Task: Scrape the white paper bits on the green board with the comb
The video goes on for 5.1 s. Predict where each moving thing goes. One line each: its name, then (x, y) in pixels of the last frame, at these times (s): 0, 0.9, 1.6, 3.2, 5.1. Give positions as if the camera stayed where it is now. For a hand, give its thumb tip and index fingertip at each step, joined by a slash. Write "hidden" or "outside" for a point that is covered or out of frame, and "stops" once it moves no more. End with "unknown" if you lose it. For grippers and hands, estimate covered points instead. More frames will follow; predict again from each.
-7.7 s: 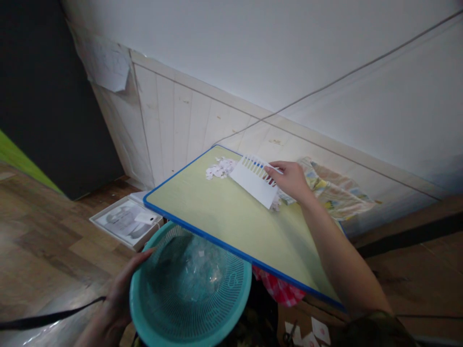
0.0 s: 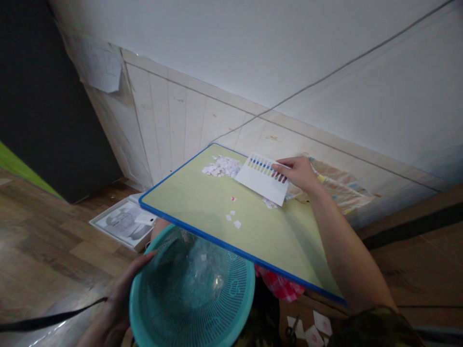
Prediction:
white plastic comb: (263, 179) (270, 196) (265, 192) (257, 201) (283, 220)
right hand: (274, 167)/(272, 169) (284, 188)/(281, 185) (277, 183)/(273, 183) (273, 200)/(266, 196) (304, 218)/(296, 214)

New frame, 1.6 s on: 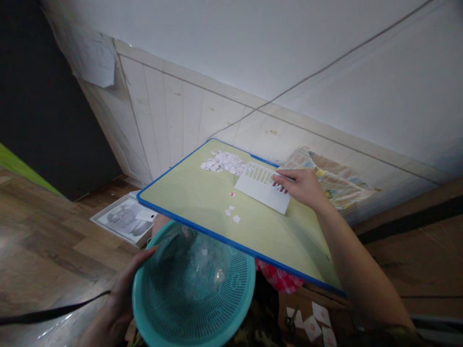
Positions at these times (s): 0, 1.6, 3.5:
white plastic comb: (264, 187) (256, 196) (282, 215)
right hand: (276, 177)/(272, 177) (272, 194)/(265, 191) (303, 213)/(295, 208)

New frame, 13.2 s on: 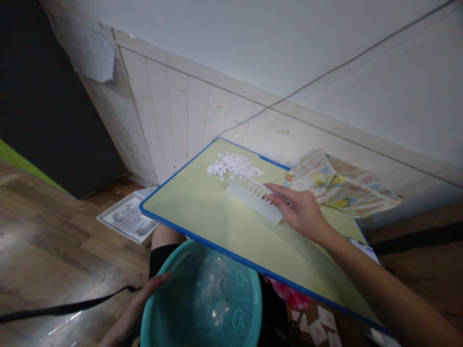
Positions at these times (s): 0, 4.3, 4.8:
white plastic comb: (255, 199) (271, 244) (243, 233)
teal plastic colander: (202, 301) hidden outside
right hand: (272, 196)/(261, 187) (291, 236)/(286, 222) (265, 223)/(264, 214)

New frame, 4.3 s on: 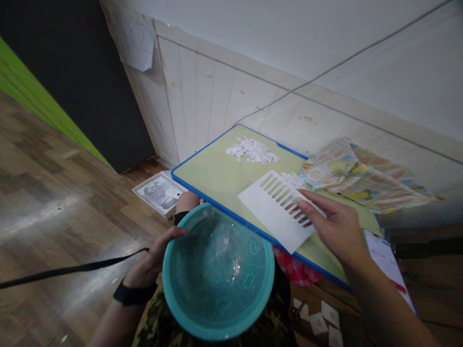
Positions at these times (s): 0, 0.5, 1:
white plastic comb: (279, 209) (255, 204) hidden
teal plastic colander: hidden (183, 291) (227, 256)
right hand: (299, 202)/(295, 192) (275, 196)/(275, 191) (318, 197)/(310, 193)

